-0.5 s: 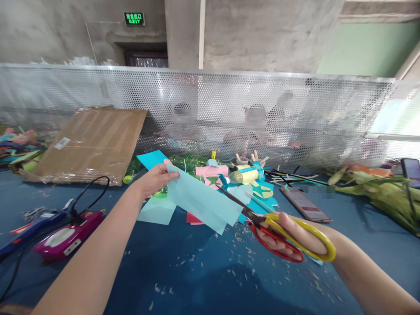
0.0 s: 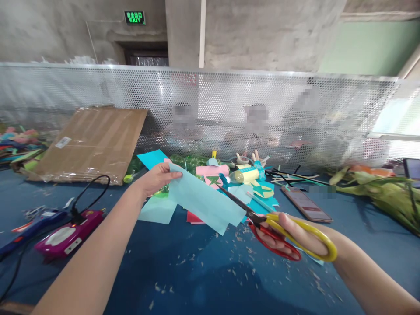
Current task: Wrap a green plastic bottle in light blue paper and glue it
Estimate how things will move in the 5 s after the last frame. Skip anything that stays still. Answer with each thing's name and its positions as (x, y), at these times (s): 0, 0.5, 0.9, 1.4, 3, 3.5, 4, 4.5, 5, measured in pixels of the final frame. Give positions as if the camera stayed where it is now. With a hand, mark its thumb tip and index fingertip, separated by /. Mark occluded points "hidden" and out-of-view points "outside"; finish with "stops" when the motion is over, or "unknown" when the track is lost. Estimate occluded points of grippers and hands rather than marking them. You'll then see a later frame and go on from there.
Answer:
small light blue paper rectangle: (209, 195) (209, 195) (209, 195) (211, 198) (213, 199) (215, 201) (218, 203) (219, 209) (221, 208)
left hand: (184, 174)/(185, 177) (182, 174)/(185, 176) (183, 174)/(184, 176) (186, 176)/(187, 178) (187, 176)/(188, 177) (188, 180)/(192, 172) (190, 183)/(190, 182) (191, 189)/(192, 187) (191, 186)/(191, 187)

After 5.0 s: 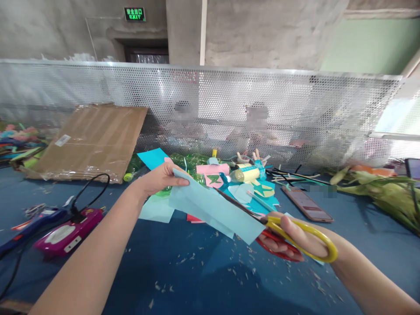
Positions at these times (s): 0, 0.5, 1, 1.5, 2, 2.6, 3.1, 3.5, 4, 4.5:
small light blue paper rectangle: (221, 207) (222, 206) (222, 207) (225, 211) (225, 211) (224, 210) (228, 215) stops
left hand: (191, 184)/(191, 186) (192, 184)/(190, 185) (192, 184)/(192, 184) (196, 190)/(198, 186) (195, 188)/(197, 186) (196, 187)/(195, 186) (202, 187)/(200, 190) stops
right hand: (281, 216)/(279, 247) (281, 216)/(282, 245) (284, 220)/(279, 251) (275, 222)/(279, 249) (274, 222)/(276, 245) (274, 222)/(278, 243) (272, 225)/(278, 249) (272, 221)/(275, 246) (272, 221)/(261, 237) (274, 225)/(273, 246)

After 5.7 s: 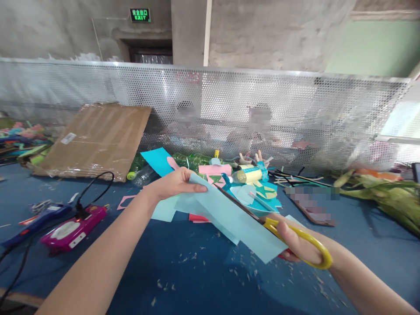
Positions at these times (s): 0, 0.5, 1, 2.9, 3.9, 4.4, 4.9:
scissors with red and yellow handles: (270, 226) (268, 227) (265, 226) (263, 225) (262, 228) (259, 228) (258, 229)
large light blue paper sheet: (215, 217) (217, 217) (218, 221) (226, 226) (231, 229) (230, 225) (231, 225)
small light blue paper rectangle: (237, 218) (239, 222) (241, 224) (257, 240) (263, 250) stops
left hand: (207, 192)/(208, 195) (211, 194)/(211, 197) (212, 198)/(214, 199) (217, 207)/(221, 206) (220, 213)/(223, 214) (222, 216)/(229, 215) (225, 218)/(233, 216)
right hand: (272, 221)/(258, 234) (270, 227)/(265, 247) (265, 221)/(257, 239) (268, 223)/(267, 244) (262, 223)/(268, 244) (259, 224)/(266, 244) (259, 227)/(266, 248)

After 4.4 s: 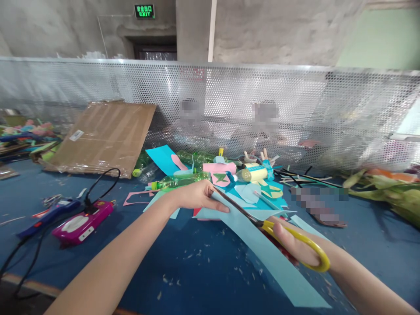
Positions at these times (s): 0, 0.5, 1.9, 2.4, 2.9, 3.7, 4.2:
scissors with red and yellow handles: (266, 227) (266, 228) (274, 203) stops
large light blue paper sheet: (236, 223) (237, 223) (225, 235) (225, 238) (225, 236) (228, 230) (240, 228)
small light blue paper rectangle: (269, 251) (268, 252) (235, 202) (235, 206) (233, 203) (239, 203) (240, 202)
left hand: (228, 214)/(235, 213) (231, 216)/(239, 214) (219, 195)/(212, 195) (221, 200)/(216, 198) (220, 201)/(216, 199) (219, 192)/(212, 196) (219, 199)/(211, 201)

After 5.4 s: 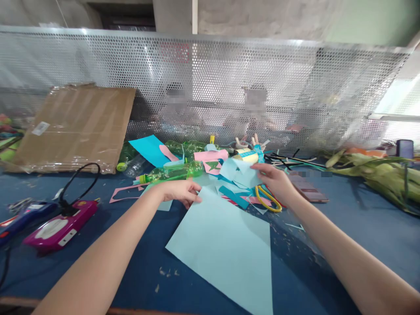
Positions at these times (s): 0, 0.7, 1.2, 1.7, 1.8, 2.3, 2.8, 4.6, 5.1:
large light blue paper sheet: (226, 247) (227, 241) (227, 241) (228, 241) (229, 240) (231, 212) (231, 227) (218, 193) (220, 194)
small light blue paper rectangle: (240, 173) (267, 148) (237, 178) (232, 169) stops
green plastic bottle: (172, 173) (172, 173) (175, 171) (181, 163) (183, 163) (200, 179) (210, 194) (202, 196) (204, 198)
left hand: (207, 205)/(199, 202) (203, 184)/(205, 178) (173, 182)/(173, 166) (188, 165)/(181, 161) (189, 164)/(185, 162) (206, 175)/(201, 181) (213, 200)/(206, 186) unknown
right hand: (258, 173)/(250, 167) (276, 157)/(273, 141) (244, 185)/(240, 185) (236, 221)/(237, 207) (237, 221)/(239, 212) (241, 196)/(240, 190) (242, 201)/(247, 202) (227, 176)/(225, 176) (226, 175)/(229, 173)

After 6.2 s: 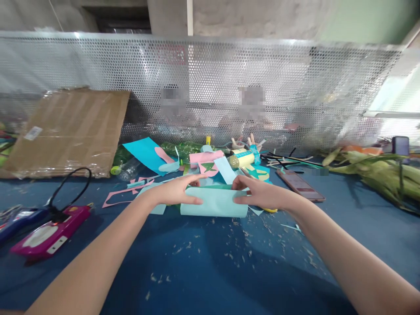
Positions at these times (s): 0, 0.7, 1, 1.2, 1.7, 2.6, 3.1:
large light blue paper sheet: (214, 201) (214, 201) (214, 203) (214, 203) (217, 210) stops
green plastic bottle: (203, 198) (204, 198) (204, 199) (205, 199) (209, 208) stops
left hand: (204, 203)/(211, 176) (203, 199)/(208, 183) (203, 201)/(205, 189) (204, 199)/(205, 194) (202, 204)/(208, 202) (203, 207)/(208, 204) (200, 217)/(196, 203)
right hand: (234, 200)/(235, 193) (232, 191)/(236, 192) (233, 193)/(239, 194) (234, 193)/(239, 194) (237, 205)/(234, 202) (227, 208)/(226, 203) (228, 210)/(223, 201)

